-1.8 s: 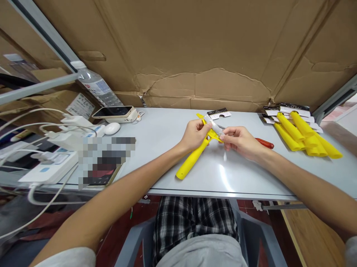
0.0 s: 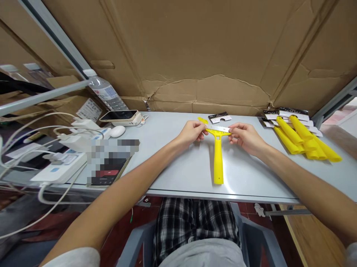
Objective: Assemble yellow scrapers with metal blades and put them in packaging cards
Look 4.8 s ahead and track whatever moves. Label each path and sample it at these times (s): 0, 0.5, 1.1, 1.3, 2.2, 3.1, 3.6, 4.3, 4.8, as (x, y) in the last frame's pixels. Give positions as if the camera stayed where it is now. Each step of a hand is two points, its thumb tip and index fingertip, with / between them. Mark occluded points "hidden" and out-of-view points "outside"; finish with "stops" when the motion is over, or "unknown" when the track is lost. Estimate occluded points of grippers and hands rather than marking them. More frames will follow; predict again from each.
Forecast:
yellow clamp plate: (203, 121) (203, 121) (203, 121) (203, 121) (203, 121) (201, 132) (201, 128) (213, 127) (228, 145)
left hand: (207, 127)/(208, 132) (209, 127)/(209, 132) (210, 127)/(208, 132) (210, 128)/(209, 133) (210, 126)/(207, 132) (198, 131)/(202, 132) (196, 127)/(202, 125) (210, 124)/(207, 119) (205, 127)/(210, 118)

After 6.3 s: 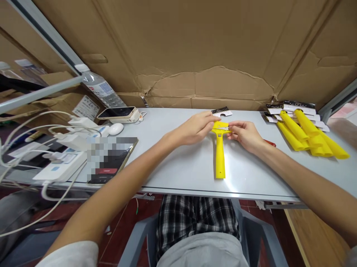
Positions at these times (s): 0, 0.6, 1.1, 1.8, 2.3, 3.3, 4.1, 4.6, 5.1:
yellow scraper handle: (220, 151) (220, 154) (219, 154) (220, 158) (222, 157) (216, 151) (196, 150) (189, 147) (190, 152)
metal scraper blade: (223, 128) (224, 131) (223, 130) hidden hidden (217, 122) (215, 122) (214, 126) (218, 131)
yellow clamp plate: (220, 125) (214, 128) (220, 127) (218, 129) (219, 131) (216, 127) (214, 126) (211, 127) (214, 131)
left hand: (213, 125)/(223, 123) (211, 130)/(211, 126) (213, 126)/(213, 127) (216, 125)/(214, 127) (216, 129)/(215, 129) (208, 121)/(214, 125) (213, 128)/(214, 134) (208, 131)/(204, 137) (212, 135)/(208, 141)
right hand: (228, 129)/(226, 126) (226, 129)/(225, 126) (227, 131)/(229, 124) (224, 131)/(227, 127) (224, 129)/(224, 126) (226, 129)/(227, 122) (220, 132)/(220, 127) (231, 131)/(225, 131) (225, 131)/(224, 131)

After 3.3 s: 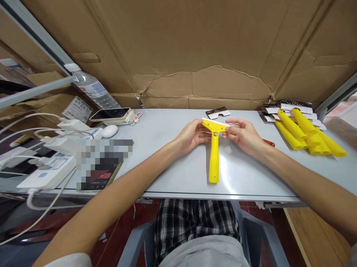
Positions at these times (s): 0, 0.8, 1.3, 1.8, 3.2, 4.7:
yellow scraper handle: (215, 152) (195, 151) (187, 149) (188, 153) (193, 162) (196, 148)
metal scraper blade: (215, 122) (214, 122) (213, 126) (217, 131) hidden hidden
yellow clamp plate: (215, 127) (212, 126) (209, 127) (212, 132) (220, 139) (216, 134)
left hand: (206, 121)/(212, 125) (212, 128)/(212, 134) (206, 131)/(202, 137) (210, 136)/(207, 141) (219, 143)/(217, 149) (214, 138)/(210, 144)
right hand: (225, 129)/(225, 122) (218, 132)/(219, 127) (229, 131)/(223, 131) (224, 131)/(223, 132) (222, 132)/(222, 131) (214, 140)/(216, 140)

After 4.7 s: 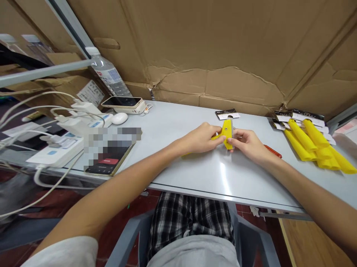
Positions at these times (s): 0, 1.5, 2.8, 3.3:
yellow clamp plate: (228, 133) (226, 121) (223, 118) (223, 118)
left hand: (225, 138)/(220, 143) (225, 134)/(219, 134) (225, 132)/(218, 129) (224, 132)/(219, 130)
right hand: (226, 140)/(226, 141) (238, 132)/(234, 129) (232, 137)/(228, 137) (244, 124)/(244, 128)

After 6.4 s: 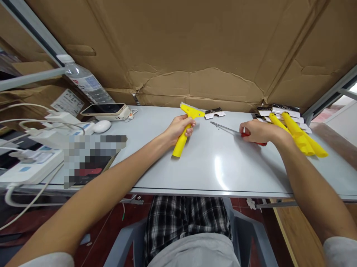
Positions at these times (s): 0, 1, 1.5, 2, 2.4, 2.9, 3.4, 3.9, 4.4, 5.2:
red-handled screwdriver: (243, 134) (241, 113) (241, 114) (239, 110) (234, 113) (233, 112) (234, 109) (236, 113) stops
right hand: (245, 138)/(244, 134) (240, 118)/(245, 114) (240, 118)/(245, 115) (243, 113)/(249, 105) (241, 113)/(247, 97) (244, 113)/(246, 97) (243, 116)/(251, 93) (247, 109)/(250, 101) (246, 111)/(249, 101) (249, 110)/(246, 104)

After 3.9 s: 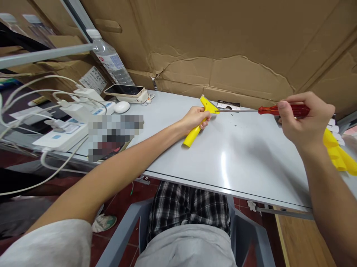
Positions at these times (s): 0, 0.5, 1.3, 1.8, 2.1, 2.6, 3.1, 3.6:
right hand: (278, 107)/(283, 98) (276, 109)/(281, 98) (281, 108)/(277, 101) (276, 111)/(275, 103) (272, 120)/(275, 116) (275, 120)/(282, 101) (301, 95)/(282, 104) (284, 105)/(281, 103)

